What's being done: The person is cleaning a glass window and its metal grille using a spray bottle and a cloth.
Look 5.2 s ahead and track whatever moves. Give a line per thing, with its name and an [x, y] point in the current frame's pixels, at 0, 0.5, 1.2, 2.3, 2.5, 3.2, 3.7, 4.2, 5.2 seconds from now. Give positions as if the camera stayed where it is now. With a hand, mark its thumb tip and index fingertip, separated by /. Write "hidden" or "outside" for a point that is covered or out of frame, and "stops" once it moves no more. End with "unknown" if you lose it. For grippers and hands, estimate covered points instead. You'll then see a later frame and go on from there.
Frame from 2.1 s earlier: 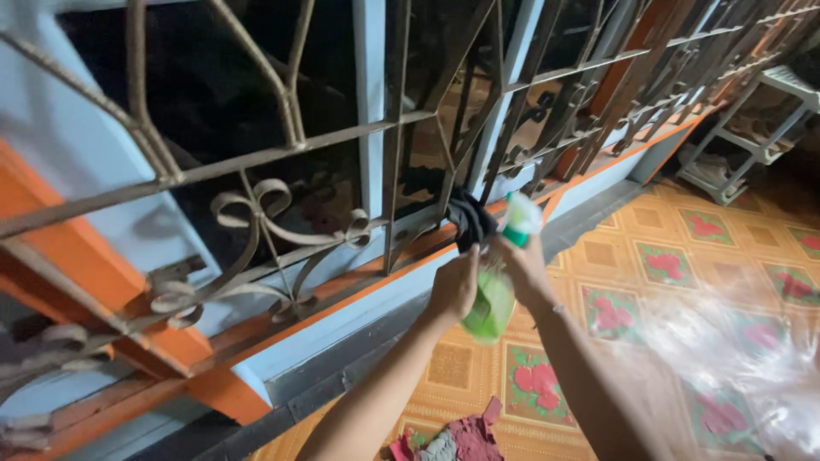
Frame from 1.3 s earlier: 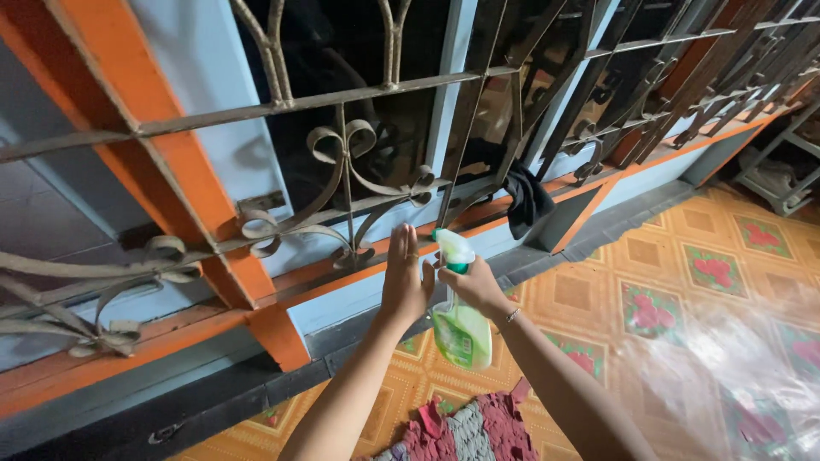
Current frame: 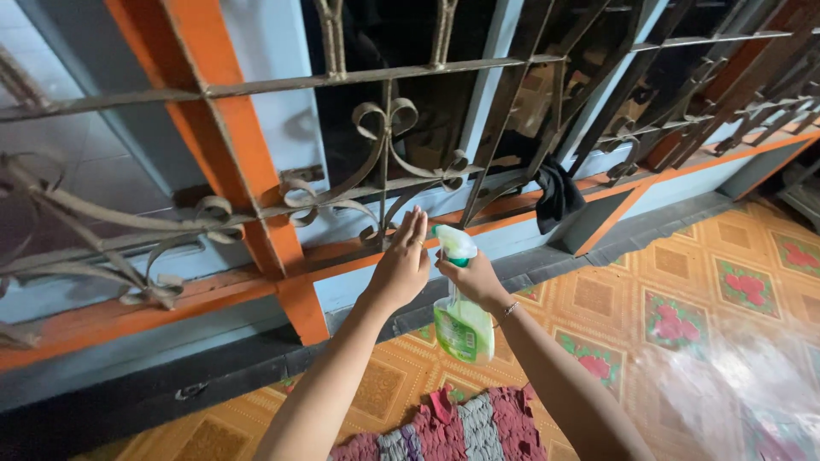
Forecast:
green spray bottle: [461, 301] [441, 300] [411, 305] [417, 285] [409, 290] [601, 206] [614, 178] [609, 179] [602, 188]
left hand: [424, 251]/[421, 211] [365, 258]/[359, 228] [332, 272]/[320, 240] [364, 255]/[349, 225] [355, 255]/[337, 225] [562, 210]/[571, 165] [590, 196]/[592, 155] [568, 208]/[571, 174] [481, 230]/[489, 192]
right hand: [441, 266]/[441, 255] [413, 268]/[415, 261] [374, 280]/[376, 269] [392, 259]/[383, 240] [382, 265]/[378, 253] [603, 167]/[621, 153] [609, 125]/[622, 121] [613, 135]/[632, 114] [546, 199]/[540, 169]

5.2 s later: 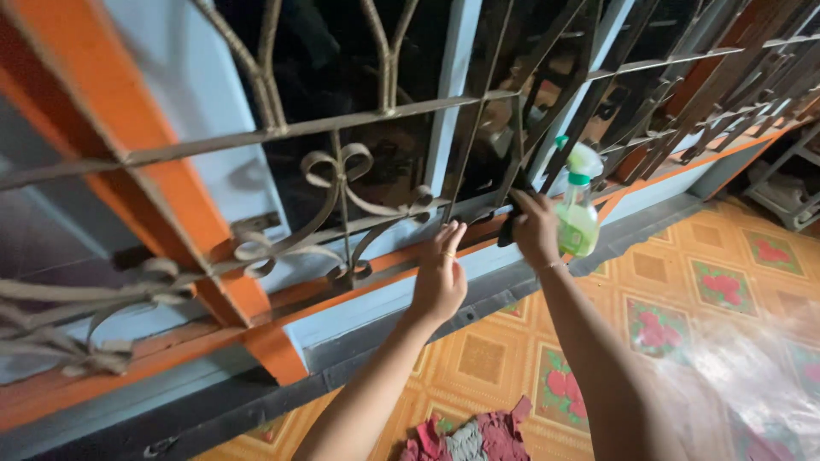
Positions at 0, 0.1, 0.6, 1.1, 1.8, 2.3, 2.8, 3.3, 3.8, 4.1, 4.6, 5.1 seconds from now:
black cloth: [515, 211] [517, 223] [404, 263] [392, 268] [399, 265] [390, 267] [391, 268] [389, 269] [393, 262] [404, 266] [392, 266] [394, 261]
left hand: [454, 260]/[459, 223] [431, 269]/[435, 234] [343, 292]/[326, 266] [339, 297]/[324, 264] [336, 296]/[326, 265] [335, 293]/[327, 265] [336, 293]/[326, 264] [333, 294]/[326, 263] [330, 299]/[324, 262] stops
right hand: [519, 219]/[510, 191] [528, 216]/[520, 194] [384, 277]/[366, 254] [370, 288]/[366, 263] [381, 283]/[372, 262] [373, 284]/[362, 272] [360, 298]/[355, 270] [366, 301]/[357, 268] [384, 298]/[368, 266] [380, 294]/[376, 258] [371, 295]/[365, 268] [376, 288]/[360, 265]

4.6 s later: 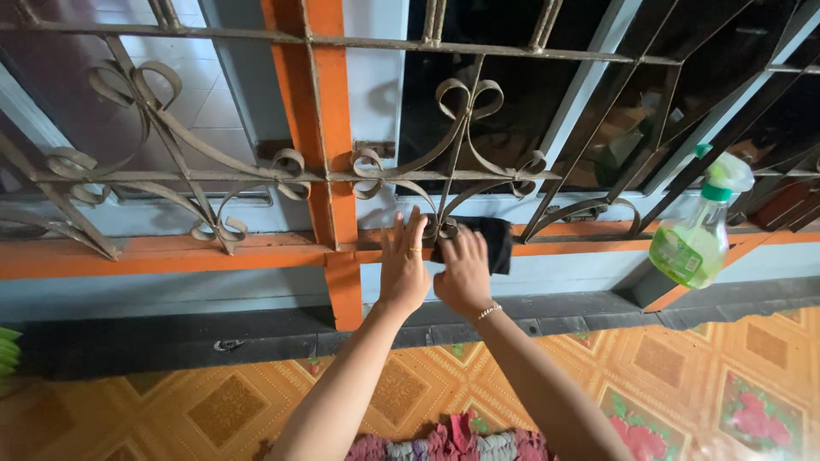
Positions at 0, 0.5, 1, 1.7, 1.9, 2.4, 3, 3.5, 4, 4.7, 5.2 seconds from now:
black cloth: [482, 242] [486, 237] [497, 223] [448, 215] [492, 207] [488, 210] [497, 207] [486, 229] [467, 231] [479, 229] [566, 253]
left hand: [417, 253]/[422, 216] [415, 251]/[422, 215] [420, 255]/[423, 216] [418, 253]/[423, 217] [419, 254]/[423, 216] [419, 253]/[423, 217] [422, 254]/[426, 217] [422, 253]/[427, 216] [426, 250]/[426, 218] [432, 258]/[426, 221] [533, 257]/[554, 225]
right hand: [454, 264]/[456, 236] [462, 257]/[453, 231] [514, 216]/[518, 192] [469, 229]/[450, 207] [502, 219]/[503, 191] [476, 225]/[503, 195] [483, 223]/[516, 196] [516, 229]/[506, 209] [434, 242]/[469, 212] [452, 244]/[475, 212] [561, 252]/[572, 236]

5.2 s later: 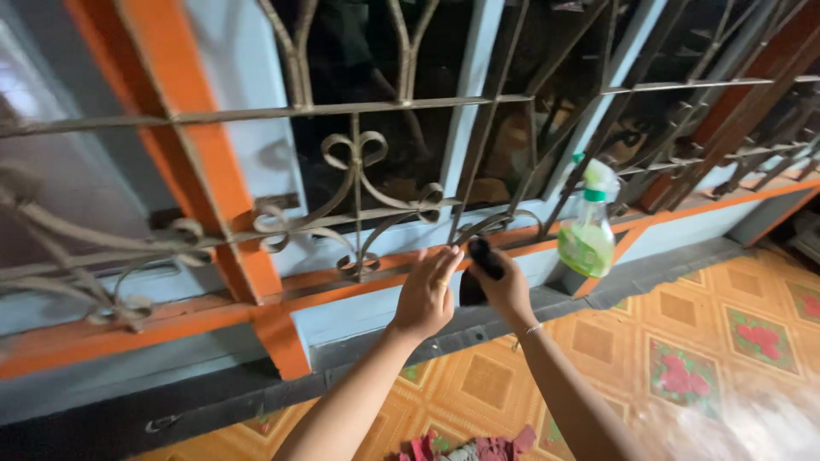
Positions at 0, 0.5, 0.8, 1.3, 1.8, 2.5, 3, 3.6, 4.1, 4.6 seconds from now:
black cloth: [479, 269] [513, 241] [521, 238] [528, 209] [511, 214] [530, 225] [529, 221] [532, 220] [534, 226] [535, 226]
left hand: [445, 281]/[455, 251] [484, 253]/[494, 215] [481, 248]/[487, 212] [478, 250]/[489, 217] [478, 247]/[489, 217] [479, 250]/[491, 216] [478, 251]/[490, 216] stops
right hand: [474, 269]/[482, 252] [499, 237]/[506, 232] [494, 247]/[493, 233] [495, 221]/[512, 197] [486, 232]/[506, 210] [507, 236]/[506, 227] [503, 232]/[503, 223] [502, 229]/[502, 219] [500, 232]/[501, 223] [507, 233]/[504, 231]

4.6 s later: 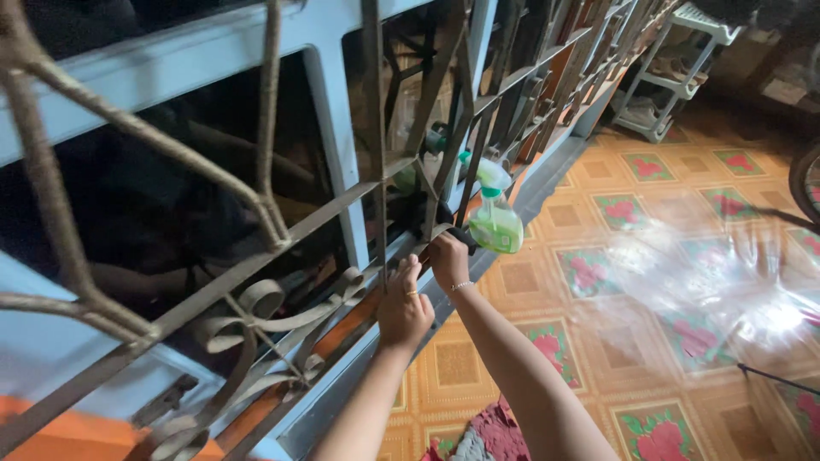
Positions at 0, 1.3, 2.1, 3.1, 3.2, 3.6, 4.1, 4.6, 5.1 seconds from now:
black cloth: [452, 230] [443, 251] [443, 252] [442, 255] [444, 254] [443, 257] [432, 328] [435, 341] [412, 341]
left hand: [417, 289]/[417, 260] [415, 283]/[413, 257] [421, 292]/[417, 259] [421, 296]/[416, 260] [422, 297]/[416, 261] [422, 297]/[415, 262] [420, 310]/[410, 268] [399, 347]/[415, 339] [415, 344]/[416, 341]
right hand: [430, 247]/[427, 246] [408, 305]/[399, 274] [404, 295]/[398, 269] [402, 296]/[399, 267] [403, 295]/[401, 268] [403, 294]/[404, 268] [420, 322]/[411, 308] [442, 330]/[431, 319] [434, 323]/[435, 314]

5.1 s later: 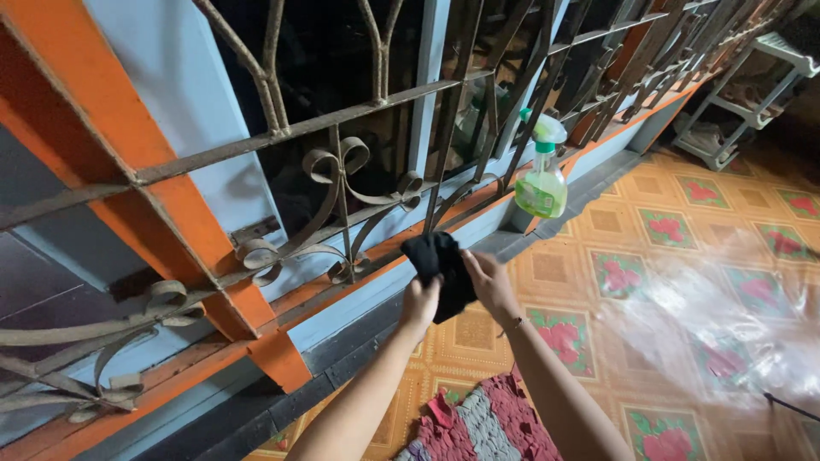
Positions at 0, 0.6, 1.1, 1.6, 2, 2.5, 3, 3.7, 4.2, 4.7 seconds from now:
black cloth: [441, 273] [396, 239] [373, 255] [370, 259] [368, 251] [401, 232] [406, 217] [374, 231] [396, 223] [385, 241]
left hand: [443, 277]/[443, 278] [357, 270]/[337, 252] [333, 229]/[300, 200] [335, 243]/[306, 198] [335, 245]/[308, 199] [334, 244]/[311, 199] [334, 240]/[312, 196] [334, 241]/[311, 196] [334, 243]/[313, 198] [332, 280]/[319, 239]
right hand: [464, 257]/[466, 251] [404, 265]/[394, 234] [388, 272]/[376, 253] [371, 281]/[361, 265] [377, 281]/[360, 262] [408, 257]/[409, 229] [404, 241]/[400, 212] [379, 255]/[371, 237] [390, 236]/[393, 213] [382, 265]/[379, 232]

